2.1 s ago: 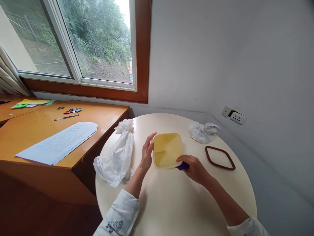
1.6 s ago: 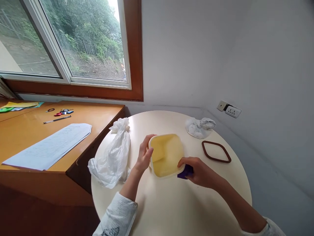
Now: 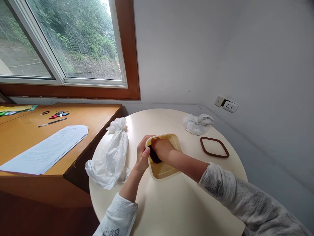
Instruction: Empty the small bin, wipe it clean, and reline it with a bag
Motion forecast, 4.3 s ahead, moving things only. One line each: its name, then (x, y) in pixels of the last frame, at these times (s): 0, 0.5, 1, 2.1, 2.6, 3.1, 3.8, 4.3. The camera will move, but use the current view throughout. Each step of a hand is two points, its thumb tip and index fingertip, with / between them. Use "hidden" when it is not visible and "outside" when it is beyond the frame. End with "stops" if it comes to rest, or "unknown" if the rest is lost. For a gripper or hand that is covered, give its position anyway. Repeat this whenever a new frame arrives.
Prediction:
small pale yellow plastic bin: (164, 157) (163, 154) (163, 153) (170, 159) (171, 158) (171, 159) (169, 157) (173, 147)
purple cloth: (154, 155) (151, 146) (158, 144) (159, 157) (163, 173) (164, 152) (170, 164) (167, 160)
left hand: (150, 147)/(156, 139) (148, 144)/(154, 138) (148, 144)/(154, 138) (161, 154)/(165, 142) (163, 155)/(166, 143) (163, 155)/(166, 143) (158, 149)/(163, 140) (159, 146)/(162, 133)
right hand: (155, 153)/(153, 149) (154, 161)/(150, 158) (159, 165)/(157, 161) (150, 158)/(147, 157) (165, 169)/(165, 177) (159, 163)/(158, 163) (175, 178)/(167, 166) (174, 168)/(164, 160)

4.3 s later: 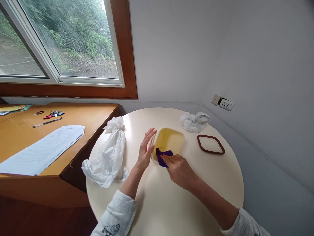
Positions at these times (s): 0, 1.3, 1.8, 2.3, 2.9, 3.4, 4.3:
small pale yellow plastic bin: (169, 145) (168, 153) (170, 155) (168, 154) (163, 150) (164, 141) (167, 148)
purple cloth: (163, 157) (160, 153) (162, 150) (171, 164) (165, 160) (155, 156) hidden
left hand: (154, 144)/(157, 131) (160, 150)/(166, 140) (161, 147)/(167, 139) (158, 142)/(165, 138) (148, 137)/(157, 132) (154, 143)/(155, 131) (160, 144)/(163, 135)
right hand: (170, 165)/(160, 158) (157, 162)/(156, 165) (161, 159)/(160, 158) (174, 174)/(168, 166) (170, 164)/(164, 161) (154, 157)/(154, 158) unknown

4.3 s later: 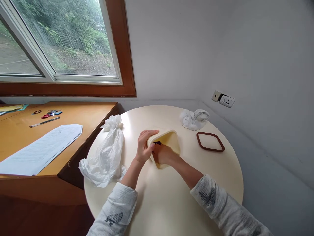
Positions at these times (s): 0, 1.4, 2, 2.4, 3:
small pale yellow plastic bin: (164, 147) (157, 146) (162, 140) (168, 146) (169, 149)
purple cloth: hidden (156, 161) (151, 157) (162, 161) (164, 145)
left hand: (156, 143)/(160, 134) (142, 133)/(151, 128) (149, 140)/(154, 129) (159, 143)/(163, 133) (162, 143)/(166, 135)

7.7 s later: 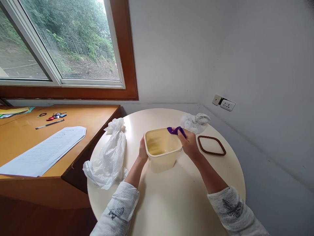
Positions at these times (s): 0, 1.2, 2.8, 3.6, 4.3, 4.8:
small pale yellow plastic bin: (163, 148) (169, 152) (160, 134) (160, 128) stops
purple cloth: (176, 131) (189, 146) (205, 145) (184, 157) (174, 176) (192, 151)
brown square bin rim ring: (211, 146) (211, 146) (213, 146) (187, 145) (167, 155) (168, 159)
left hand: (145, 135)/(152, 139) (157, 155)/(164, 141) (164, 145)/(151, 130) (157, 143)/(154, 141) (162, 148)/(164, 138) (160, 147)/(166, 142)
right hand: (178, 131)/(172, 130) (191, 153)/(185, 141) (201, 142)/(203, 141) (180, 153)/(182, 156) (166, 174)/(166, 176) (195, 139)/(189, 143)

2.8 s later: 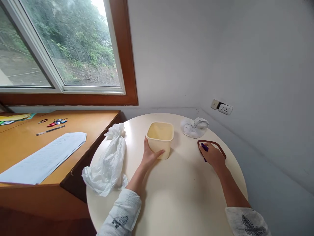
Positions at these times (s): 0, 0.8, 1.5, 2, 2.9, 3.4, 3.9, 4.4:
purple cloth: (205, 149) (183, 162) (173, 182) (191, 155) (160, 159) (157, 164) (158, 169) (161, 183)
brown square bin rim ring: (212, 150) (186, 149) (167, 160) (168, 164) (168, 171) (166, 169) (168, 173) (166, 172)
left hand: (163, 150)/(151, 135) (156, 148)/(153, 147) (162, 153)/(163, 143) (159, 152)/(166, 147) (154, 149)/(167, 151) (157, 152)/(167, 149) (160, 160)/(167, 151) (158, 160)/(163, 151)
right hand: (200, 146)/(203, 146) (180, 158)/(181, 160) (166, 180)/(166, 181) (194, 144)/(188, 147) (157, 160)/(153, 152) (158, 165)/(148, 163) (160, 173)/(149, 176) (163, 180)/(158, 196)

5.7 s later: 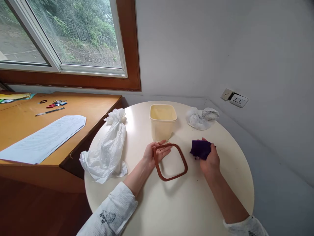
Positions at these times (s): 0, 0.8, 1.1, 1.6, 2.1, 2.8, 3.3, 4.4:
purple cloth: (201, 149) (163, 157) (167, 158) (172, 156) (174, 153) (180, 153) (184, 148) (186, 146)
brown square bin rim ring: (170, 162) (174, 166) (173, 166) (174, 164) (166, 157) (170, 167) (170, 164) (170, 160)
left hand: (160, 146)/(165, 141) (158, 138)/(171, 143) (168, 146)/(171, 142) (167, 155)/(167, 138) (160, 150)/(163, 133) (168, 145)/(172, 143) (166, 141)/(169, 142) (164, 140)/(167, 140)
right hand: (212, 143)/(202, 139) (162, 158)/(161, 146) (169, 154)/(171, 143) (176, 153)/(178, 144) (180, 151)/(175, 145) (182, 150)/(183, 158) (183, 145)/(179, 150) (189, 144)/(189, 140)

